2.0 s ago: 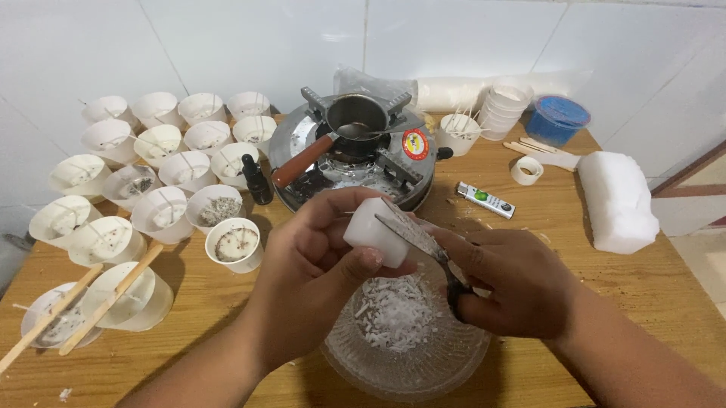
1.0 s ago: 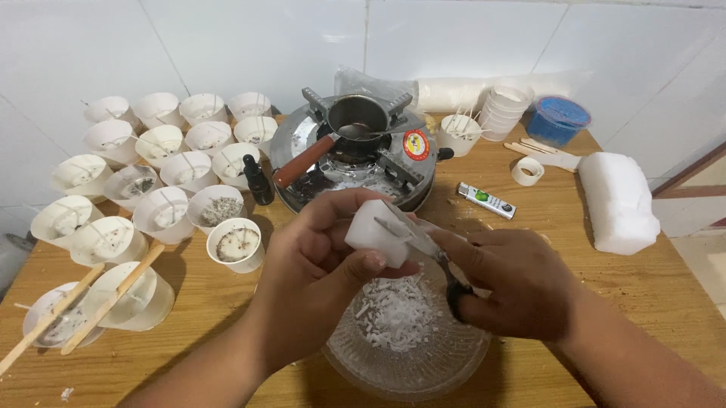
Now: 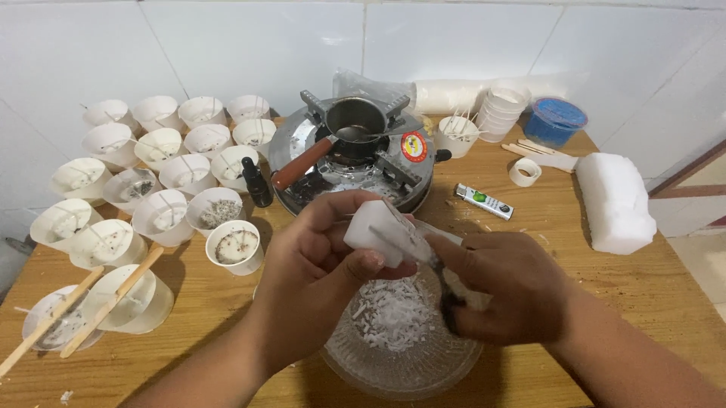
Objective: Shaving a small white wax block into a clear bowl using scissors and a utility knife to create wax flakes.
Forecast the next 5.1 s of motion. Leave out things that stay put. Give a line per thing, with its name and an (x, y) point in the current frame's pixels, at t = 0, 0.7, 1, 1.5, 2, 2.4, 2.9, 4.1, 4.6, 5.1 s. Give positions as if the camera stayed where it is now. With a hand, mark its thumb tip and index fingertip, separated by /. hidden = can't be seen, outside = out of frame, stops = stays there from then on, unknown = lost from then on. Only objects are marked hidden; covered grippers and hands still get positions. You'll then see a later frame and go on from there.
small white wax block: (378, 232) (380, 234) (379, 233) (377, 233) (376, 232) (379, 233) (379, 234) (375, 230) (378, 237) (365, 210)
black-handled metal scissors: (434, 263) (433, 274) (439, 258) (438, 256) (436, 254) (438, 254) (435, 256) (443, 254) (459, 252) (461, 239)
left hand: (381, 254)/(379, 206) (386, 259)/(384, 209) (384, 254)/(379, 206) (385, 257)/(380, 207) (385, 256)/(378, 207) (389, 260)/(384, 208) (390, 260)/(384, 210) (381, 254)/(380, 196) (400, 278)/(376, 210) (359, 225)/(366, 190)
right hand: (450, 304)/(423, 237) (441, 322)/(416, 247) (460, 294)/(424, 228) (459, 290)/(423, 228) (460, 292)/(424, 228) (461, 285)/(424, 229) (452, 291)/(427, 233) (449, 283)/(426, 229) (460, 287)/(456, 256) (456, 270)/(448, 207)

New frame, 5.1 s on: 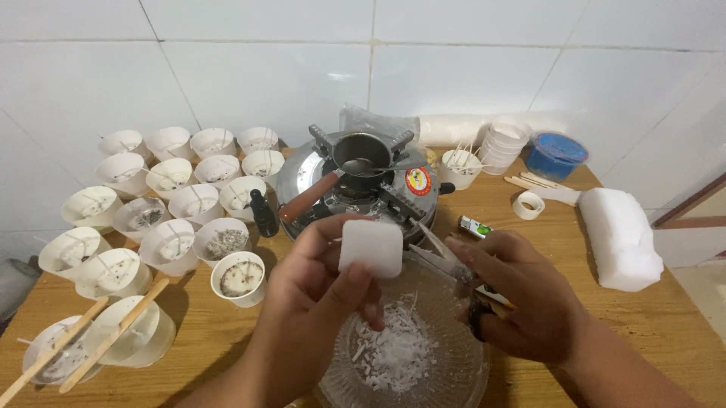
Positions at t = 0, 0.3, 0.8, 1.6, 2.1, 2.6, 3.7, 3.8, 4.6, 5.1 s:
small white wax block: (371, 248) (378, 259) (346, 252) (363, 271) (357, 268) (369, 273) (362, 268) stops
black-handled metal scissors: (465, 275) (453, 297) (463, 309) (470, 279) (454, 279) (426, 296) (420, 295) stops
left hand: (365, 265)/(372, 227) (387, 286)/(380, 234) (320, 230)/(371, 234) (367, 292)/(349, 258) (363, 299)/(343, 247) (373, 294)/(379, 252) (365, 283)/(374, 247) stops
right hand: (460, 306)/(452, 243) (449, 322)/(438, 264) (455, 334)/(442, 281) (447, 305)/(449, 291) (436, 299)/(446, 264) (414, 345)/(410, 272) (412, 342)/(409, 259) (410, 334)/(410, 260) (416, 339)/(407, 266) (414, 341)/(407, 268)

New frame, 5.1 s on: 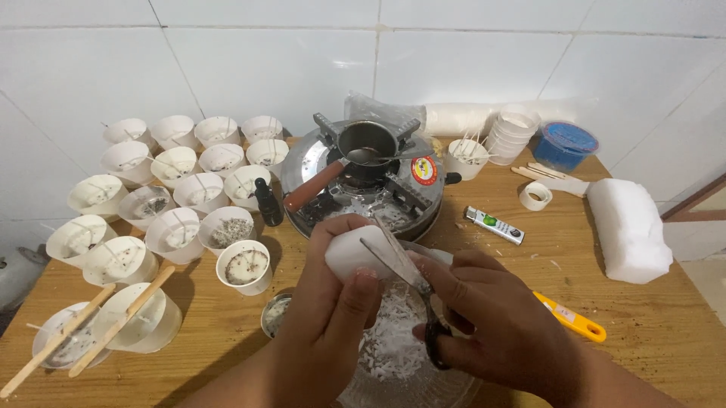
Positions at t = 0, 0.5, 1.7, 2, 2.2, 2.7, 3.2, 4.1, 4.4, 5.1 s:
black-handled metal scissors: (422, 286) (423, 279) (428, 276) (427, 279) (427, 281) (426, 276) (430, 272) (425, 282) (429, 279) (429, 275)
right hand: (418, 330)/(413, 257) (439, 316)/(415, 253) (440, 306)/(415, 247) (426, 316)/(415, 252) (421, 324)/(411, 254) (429, 314)/(410, 258) (431, 304)/(424, 253) (419, 330)/(416, 270) (423, 320)/(416, 258) (426, 312)/(417, 256)

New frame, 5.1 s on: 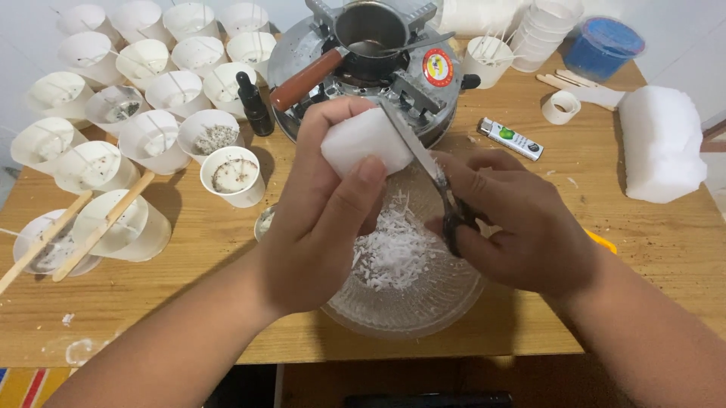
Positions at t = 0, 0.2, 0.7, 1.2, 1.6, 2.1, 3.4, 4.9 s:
black-handled metal scissors: (440, 181) (433, 187) (439, 179) (432, 194) (432, 194) (434, 180) stops
right hand: (434, 221)/(428, 159) (421, 236)/(417, 165) (437, 219)/(428, 157) (419, 247)/(417, 167) (434, 236)/(413, 161) (423, 224)/(420, 160) (434, 218)/(425, 155) (429, 219)/(419, 163)

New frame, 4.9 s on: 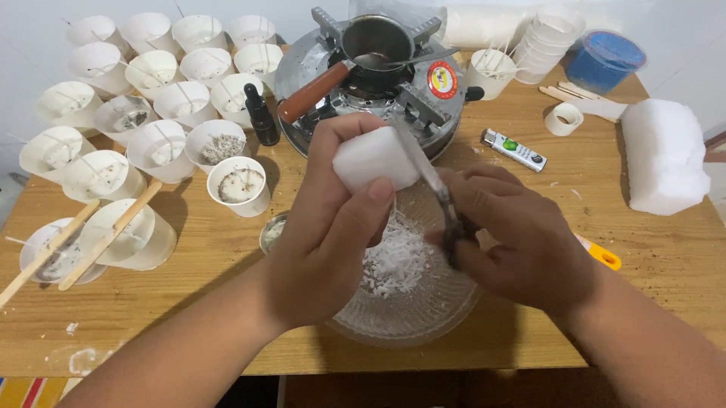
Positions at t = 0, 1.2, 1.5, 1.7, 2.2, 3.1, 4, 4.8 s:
black-handled metal scissors: (442, 196) (440, 198) (437, 204) (440, 195) (443, 192) (439, 204) (456, 204) (473, 196)
left hand: (382, 183)/(389, 138) (380, 180)/(387, 136) (382, 180)/(392, 142) (379, 180)/(386, 134) (382, 179)/(385, 137) (383, 180)/(392, 144) (372, 173)/(402, 142) (376, 200)/(394, 130)
right hand: (434, 232)/(425, 176) (426, 241)/(421, 173) (418, 260)/(424, 179) (428, 235)/(428, 169) (432, 231)/(428, 170) (420, 253)/(422, 173) (449, 260)/(444, 175) (454, 242)/(462, 211)

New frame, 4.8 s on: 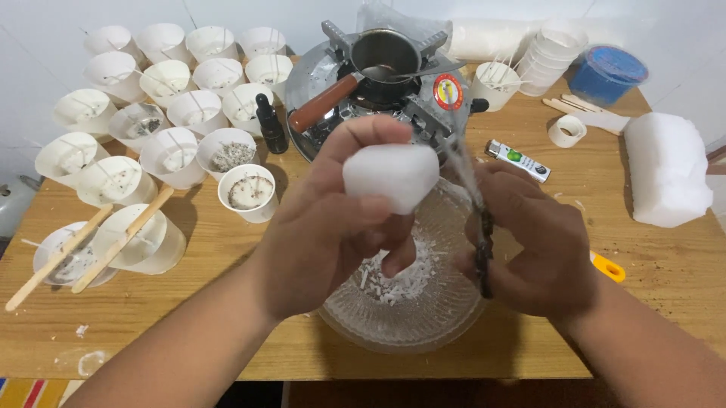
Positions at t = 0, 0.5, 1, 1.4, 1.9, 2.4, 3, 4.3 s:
small white wax block: (390, 177) (391, 162) (406, 165) (400, 174) (388, 171) (397, 174) (403, 179) (397, 177)
black-handled metal scissors: (479, 206) (478, 197) (463, 202) (459, 209) (452, 206) (458, 202) (456, 208) (448, 206)
left hand: (387, 210)/(404, 143) (420, 195)/(420, 126) (418, 199)/(421, 140) (413, 214)/(407, 153) (409, 194)/(403, 158) (420, 200)/(413, 155) (425, 205)/(427, 159) (419, 199)/(421, 168)
right hand: (461, 251)/(468, 221) (457, 248)/(469, 218) (442, 246)/(453, 171) (439, 247)/(443, 176) (437, 243)/(441, 171) (440, 238)/(447, 168) (435, 252)/(440, 170) (430, 252)/(435, 171)

